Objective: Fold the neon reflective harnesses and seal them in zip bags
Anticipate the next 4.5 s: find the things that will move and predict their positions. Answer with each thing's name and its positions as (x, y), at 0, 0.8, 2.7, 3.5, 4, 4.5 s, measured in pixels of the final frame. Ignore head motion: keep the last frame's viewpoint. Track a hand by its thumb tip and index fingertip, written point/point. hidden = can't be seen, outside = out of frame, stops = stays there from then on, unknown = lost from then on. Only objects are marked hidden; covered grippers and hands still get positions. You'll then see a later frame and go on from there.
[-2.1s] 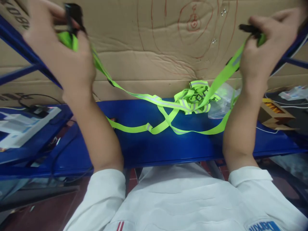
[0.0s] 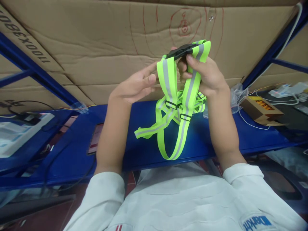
neon reflective harness: (176, 96) (173, 96) (161, 104) (163, 93) (164, 87) (164, 92)
left hand: (166, 80)/(171, 66) (181, 82)/(179, 71) (175, 102)/(174, 91) (180, 103)/(180, 97) (175, 100)/(176, 94) (179, 105)/(177, 102)
right hand: (182, 58)/(178, 57) (176, 59)/(176, 56) unknown

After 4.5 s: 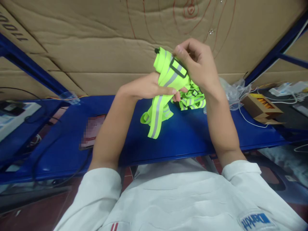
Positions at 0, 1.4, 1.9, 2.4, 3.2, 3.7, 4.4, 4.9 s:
neon reflective harness: (166, 83) (164, 85) (169, 82) (183, 74) (192, 62) (190, 60) (190, 64) (191, 64)
left hand: (182, 99)/(180, 96) (181, 101)/(182, 105) (182, 97)/(184, 94) (186, 99)/(188, 92) (179, 63)/(180, 64) (177, 59)/(178, 64) (182, 65)/(181, 54) (185, 76)/(184, 51)
right hand: (178, 45)/(178, 61) (171, 57)/(166, 57) (162, 72)/(164, 58) (188, 34)/(189, 59) (203, 27)/(206, 45) (194, 40)/(194, 32) (197, 33)/(201, 42) (198, 32)/(210, 49)

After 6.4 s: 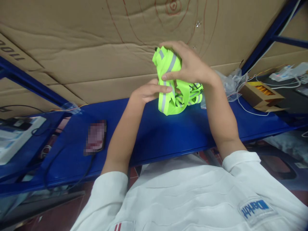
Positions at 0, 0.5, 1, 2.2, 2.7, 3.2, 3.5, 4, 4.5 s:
neon reflective harness: (169, 77) (173, 56) (163, 71) (172, 51) (177, 42) (152, 37) (156, 41) (165, 36) (154, 47)
left hand: (173, 88)/(176, 83) (177, 89)/(176, 83) (173, 89)/(172, 78) (173, 74)/(161, 53) (174, 59)/(162, 52) unknown
right hand: (164, 79)/(153, 48) (166, 59)/(166, 12) (157, 62)/(157, 67) (170, 39)/(164, 40) (183, 20)/(169, 18) (160, 23)/(147, 27) (162, 27)/(147, 29) (166, 24)/(165, 22) (159, 42)/(149, 32)

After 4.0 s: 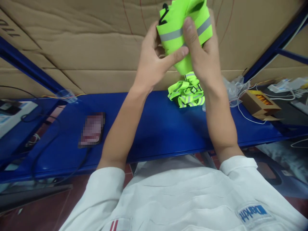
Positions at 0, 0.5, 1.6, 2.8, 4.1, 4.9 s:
neon reflective harness: (183, 32) (168, 42) (155, 39) (175, 74) (168, 55) (167, 55)
clear plastic zip bag: (232, 89) (232, 89) (219, 89) (195, 23) (184, 0) (170, 3)
left hand: (186, 53)/(178, 27) (176, 49)/(167, 35) (162, 57)/(147, 20) (175, 84)/(178, 51) (172, 63)/(162, 22) (175, 57)/(155, 45)
right hand: (187, 20)/(186, 17) (175, 38)/(165, 26) (217, 77)/(217, 75) (198, 25)/(199, 27) (191, 41)/(188, 44) (188, 47)/(183, 50)

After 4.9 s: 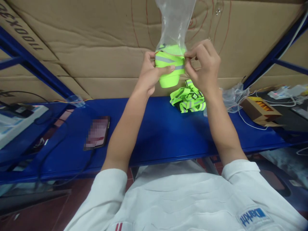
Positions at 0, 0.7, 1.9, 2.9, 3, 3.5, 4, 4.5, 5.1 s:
neon reflective harness: (170, 65) (164, 58) (180, 59) (180, 62) (181, 63) (180, 66) (177, 81) (175, 80) (176, 92)
clear plastic zip bag: (174, 27) (173, 29) (163, 51) (169, 71) (170, 74) (169, 76) (169, 86) (174, 78) (177, 84)
left hand: (178, 67)/(160, 57) (174, 56)/(152, 51) (170, 54)/(168, 60) (182, 74)/(177, 57) (183, 73)/(178, 58) (184, 73)/(185, 48) (192, 66)/(178, 72) (187, 56)/(183, 50) (191, 66)/(188, 60)
right hand: (189, 59)/(184, 62) (171, 78)/(173, 61) (173, 69)/(174, 45) (183, 57)/(186, 48) (184, 60)/(190, 28) (187, 57)/(180, 48) (179, 68)/(166, 36) (190, 61)/(185, 39) (188, 64)/(191, 83)

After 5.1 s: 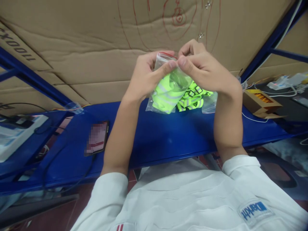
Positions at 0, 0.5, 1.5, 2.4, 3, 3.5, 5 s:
neon reflective harness: (168, 92) (169, 94) (184, 91) (183, 92) (184, 94) (174, 96) (169, 109)
clear plastic zip bag: (168, 83) (171, 82) (184, 81) (182, 83) (182, 87) (173, 90) (169, 107)
left hand: (180, 64)/(178, 57) (166, 47)/(178, 50) (176, 71)/(180, 58) (176, 71)/(161, 74) (172, 86)/(165, 77) (172, 74)/(169, 75) (161, 101)/(161, 96)
right hand: (176, 62)/(183, 81) (190, 80)/(189, 74) (190, 53)/(201, 55) (189, 58)/(197, 59) (183, 67)/(190, 66) (178, 71)/(188, 67) (175, 95)/(175, 95)

